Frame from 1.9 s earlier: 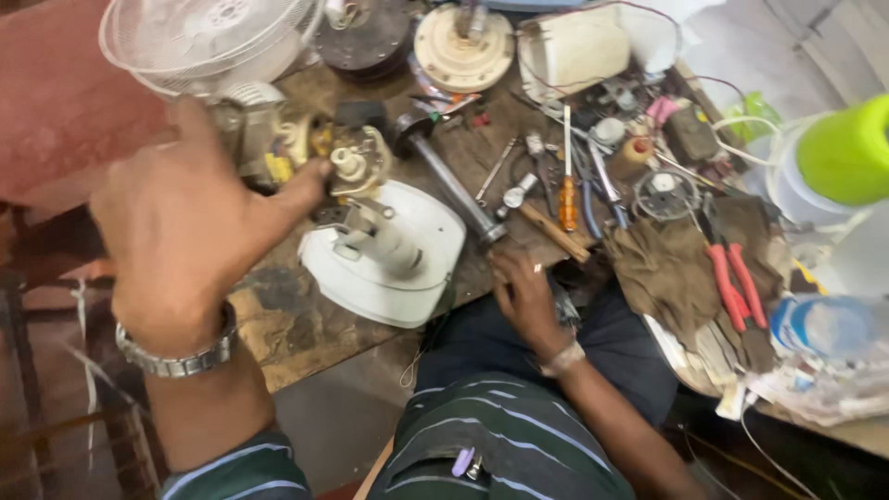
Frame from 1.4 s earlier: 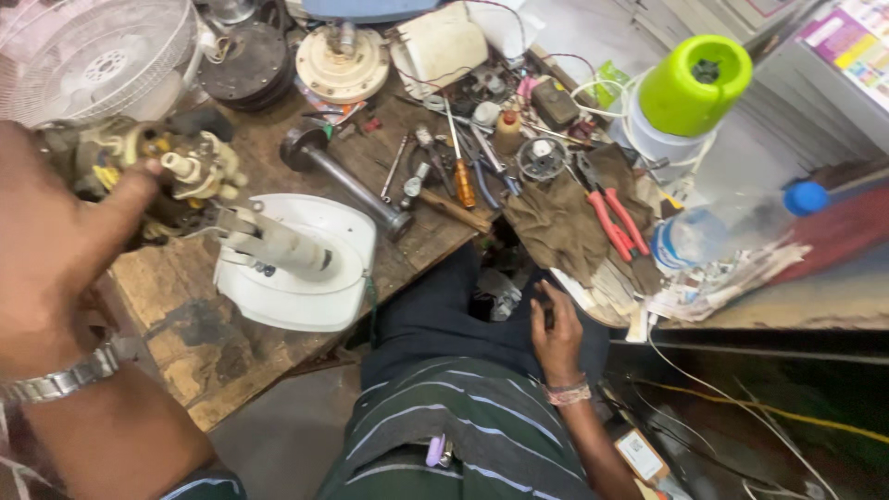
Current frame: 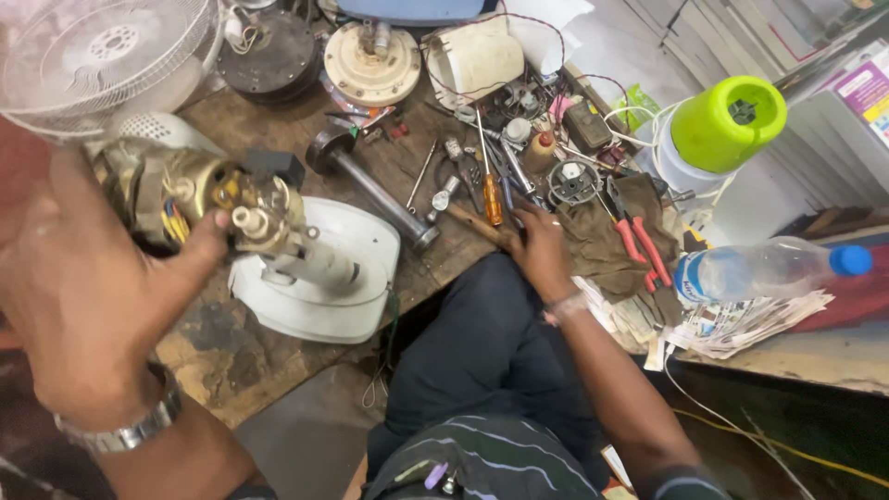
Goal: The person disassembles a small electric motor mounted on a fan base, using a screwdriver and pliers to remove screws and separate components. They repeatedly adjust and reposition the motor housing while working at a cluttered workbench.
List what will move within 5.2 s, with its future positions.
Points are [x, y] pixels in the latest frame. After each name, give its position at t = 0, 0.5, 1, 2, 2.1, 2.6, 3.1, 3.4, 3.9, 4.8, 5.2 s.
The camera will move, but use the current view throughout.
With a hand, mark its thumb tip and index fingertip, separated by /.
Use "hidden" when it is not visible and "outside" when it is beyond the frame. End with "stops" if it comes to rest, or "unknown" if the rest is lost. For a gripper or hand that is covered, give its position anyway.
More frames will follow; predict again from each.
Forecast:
table fan with exposed motor and white base: [211, 206] [241, 141] [284, 167] [315, 170] [312, 169] [303, 171] [315, 169] [314, 177] [312, 178] [320, 268] [314, 283]
blue-handled long-nose pliers: [508, 183] [508, 183] [508, 183] [508, 161] [508, 161] [462, 166] [453, 206] stops
long thin metal screw: hidden hidden hidden hidden hidden hidden hidden hidden hidden [418, 190] [338, 237]
left hand: [218, 222]/[73, 151] [255, 170]/[160, 80] [290, 185]/[211, 137] [320, 188]/[272, 139] [317, 186]/[261, 137] [310, 186]/[243, 138] [322, 181]/[275, 142] [324, 200]/[263, 157] [325, 195]/[251, 137] [315, 300]/[281, 201] [316, 315]/[304, 241]
right hand: [513, 235]/[516, 211] [482, 178]/[489, 164] [491, 186]/[500, 165] [522, 186]/[535, 157] [511, 185]/[532, 157] [471, 182]/[482, 162] [525, 168]/[527, 162] [526, 172]/[520, 165] [513, 152]/[513, 151] [445, 189]/[435, 178] [359, 242]/[350, 231]

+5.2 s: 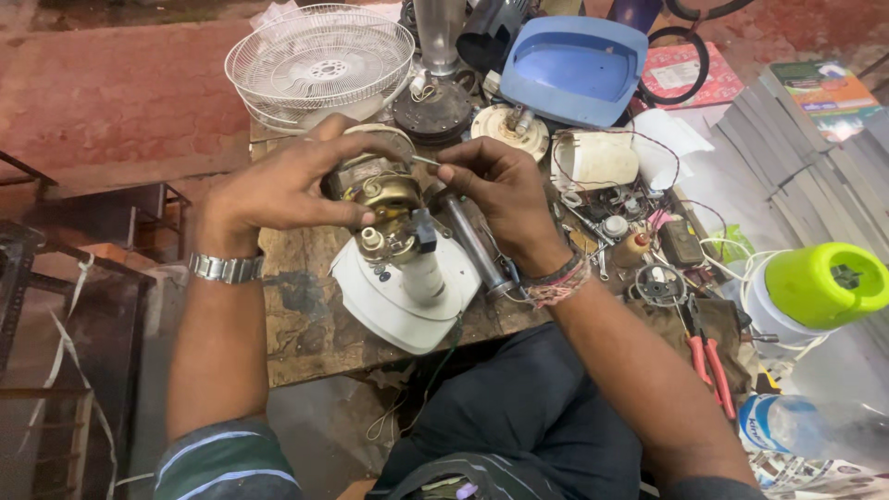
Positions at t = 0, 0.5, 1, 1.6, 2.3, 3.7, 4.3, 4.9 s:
table fan with exposed motor and white base: [381, 197] [381, 206] [386, 210] [389, 206] [410, 201] [409, 184] [385, 188] [369, 193]
long thin metal screw: [425, 161] [410, 187] [395, 187] [398, 204] [400, 195] hidden hidden hidden
left hand: [367, 230]/[390, 152] [366, 237]/[385, 206] [369, 242]/[384, 215] [380, 237]/[373, 209] [399, 204]/[401, 179] [412, 197]/[409, 169] [394, 199]/[388, 169] [381, 205]/[375, 167]
right hand: [443, 174]/[438, 161] [429, 196]/[427, 185] [410, 197]/[424, 186] [415, 223]/[415, 206] [604, 271]/[605, 264] [562, 229]/[566, 222] [415, 174]/[412, 158] [400, 179]/[397, 164]

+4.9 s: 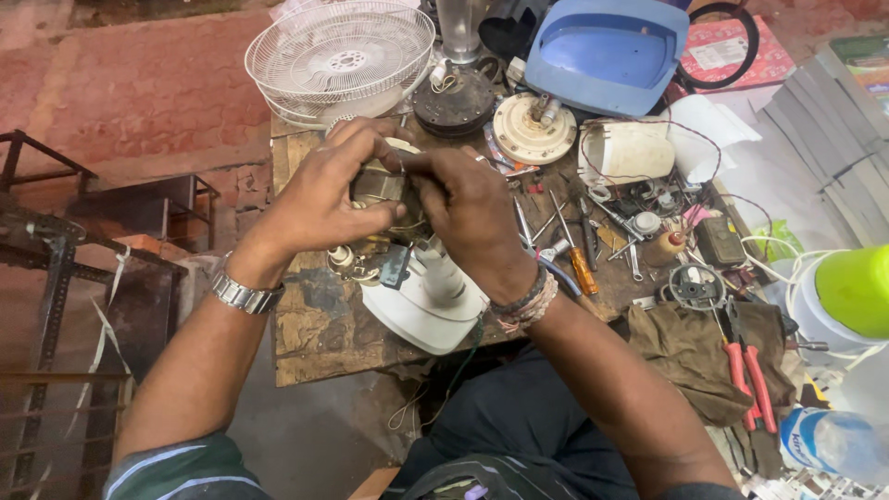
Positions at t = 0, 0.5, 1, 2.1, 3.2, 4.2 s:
table fan with exposed motor and white base: [381, 194] [393, 190] [395, 182] [429, 199] [466, 218] [458, 214]
orange-handled screwdriver: [576, 256] [576, 256] [576, 256] [583, 250] [600, 278] [562, 275]
left hand: [395, 209]/[387, 163] [402, 204]/[395, 163] [405, 197]/[405, 154] [439, 174]/[413, 148] [476, 177]/[445, 154] [444, 149]/[438, 142]
right hand: [417, 178]/[413, 160] [428, 172]/[431, 156] [431, 169]/[436, 153] [594, 262]/[607, 252] [618, 307]/[618, 281] [607, 321]/[626, 279]

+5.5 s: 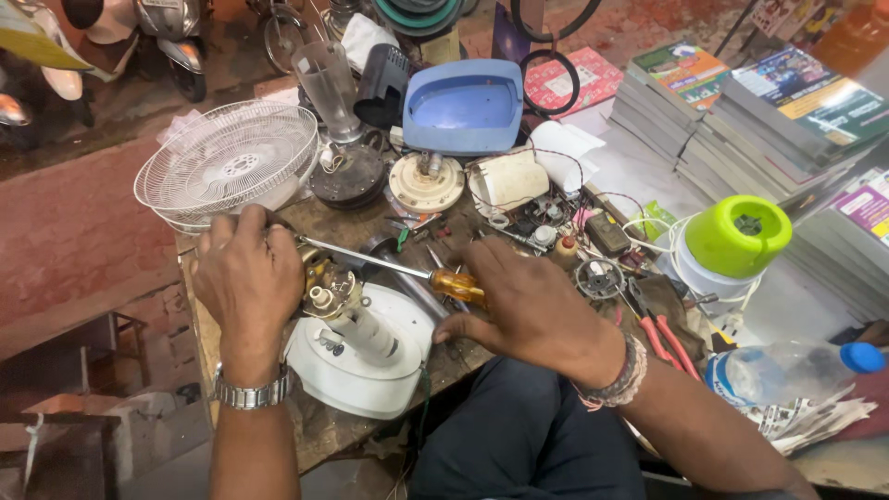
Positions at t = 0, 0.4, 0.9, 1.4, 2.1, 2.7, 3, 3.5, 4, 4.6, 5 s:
table fan with exposed motor and white base: [320, 278] [323, 279] [323, 277] [325, 277] [324, 276] [324, 280] [324, 281] [321, 279] [324, 281] [305, 295] [329, 282]
orange-handled screwdriver: [428, 276] [428, 274] [431, 269] [429, 273] [428, 273] [430, 266] [430, 265] [424, 273] [412, 278] [511, 293] [498, 299]
left hand: [274, 229]/[265, 221] [280, 225]/[265, 223] [284, 226]/[268, 226] [289, 226]/[275, 223] [287, 224]/[270, 222] [284, 227]/[268, 223] [283, 227]/[267, 223] [279, 228]/[268, 227] [277, 237]/[270, 229] [315, 310]/[290, 262] [340, 278]/[309, 252]
right hand: [443, 317]/[460, 274] [451, 312]/[467, 267] [452, 286]/[468, 262] [460, 310]/[474, 270] [455, 306]/[467, 265] [443, 291]/[458, 263] [451, 296]/[454, 262] [447, 299]/[440, 266] [470, 312]/[443, 272] [517, 330]/[522, 301] [497, 321]/[505, 304]

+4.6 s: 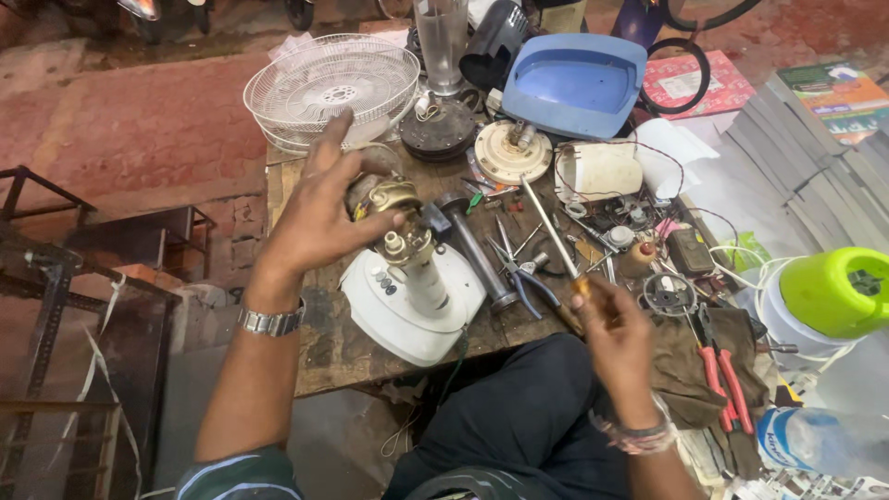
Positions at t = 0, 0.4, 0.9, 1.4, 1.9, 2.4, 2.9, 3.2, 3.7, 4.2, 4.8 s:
table fan with exposed motor and white base: [389, 208] [412, 204] [417, 222] [376, 207] [377, 203] [387, 202] [397, 207] [392, 217] [370, 189] [372, 190] [373, 161]
orange-handled screwdriver: [572, 271] [553, 278] [548, 288] [543, 281] [542, 280] [543, 276] [537, 284] [526, 271] stops
long thin metal screw: hidden hidden hidden hidden hidden hidden hidden hidden hidden [470, 203] [402, 146]
left hand: [399, 221]/[387, 171] [427, 198]/[406, 167] [381, 199]/[348, 162] [315, 236]/[314, 245] [303, 232]/[319, 270] [324, 238]/[303, 229] [413, 215]/[380, 190] [378, 193]/[365, 189] [342, 169]/[346, 158] [344, 157]/[362, 148] [356, 185]/[349, 125]
right hand: [576, 302]/[588, 277] [550, 294]/[562, 280] [545, 308]/[563, 282] [544, 315]/[566, 290] [544, 313]/[563, 289] [540, 309]/[559, 284] [540, 311]/[559, 293] [578, 302]/[595, 295] [595, 272]/[595, 272] [485, 222]/[488, 198] [400, 162]/[399, 128]

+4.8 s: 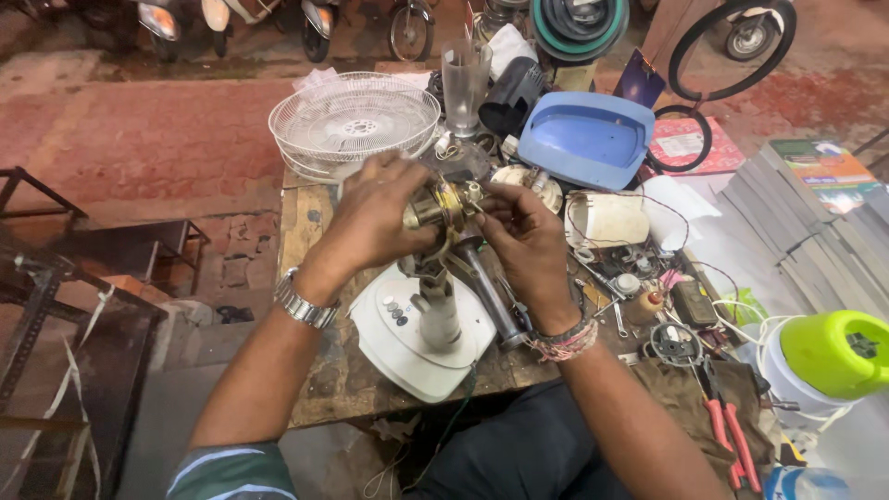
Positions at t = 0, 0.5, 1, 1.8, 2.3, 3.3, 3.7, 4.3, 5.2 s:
table fan with exposed motor and white base: [439, 211] [447, 217] [441, 219] [447, 224] [447, 225] [438, 229] [438, 226] [436, 225] [430, 221]
long thin metal screw: [483, 203] [482, 214] [461, 218] [459, 227] [444, 233] hidden hidden hidden hidden
left hand: [429, 235]/[429, 177] [462, 240]/[438, 189] [461, 246]/[437, 197] [459, 248]/[439, 198] [452, 253]/[436, 200] [440, 265]/[435, 192] [435, 264]/[442, 190] [447, 251]/[427, 208] [446, 244]/[447, 180]
right hand: [480, 217]/[482, 185] [484, 214]/[483, 202] [474, 220]/[474, 204] [474, 232]/[486, 224] [464, 254]/[455, 233] [455, 249]/[462, 232] [446, 251]/[459, 233] [465, 254]/[462, 231] [547, 336]/[560, 319]

